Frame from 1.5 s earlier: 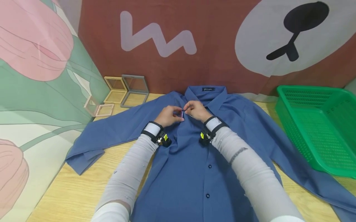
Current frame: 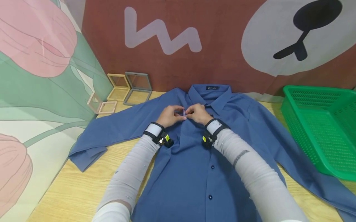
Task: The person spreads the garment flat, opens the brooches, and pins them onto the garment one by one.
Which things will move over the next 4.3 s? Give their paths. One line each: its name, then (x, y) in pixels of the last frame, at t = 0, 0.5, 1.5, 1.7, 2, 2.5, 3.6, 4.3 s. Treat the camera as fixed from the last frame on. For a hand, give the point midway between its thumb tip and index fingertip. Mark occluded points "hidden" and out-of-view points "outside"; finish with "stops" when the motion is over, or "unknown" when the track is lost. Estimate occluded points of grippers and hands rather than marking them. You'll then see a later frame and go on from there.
right hand: (187, 114) (186, 113) (188, 112) (188, 112) (187, 114) (190, 114) (194, 111) unknown

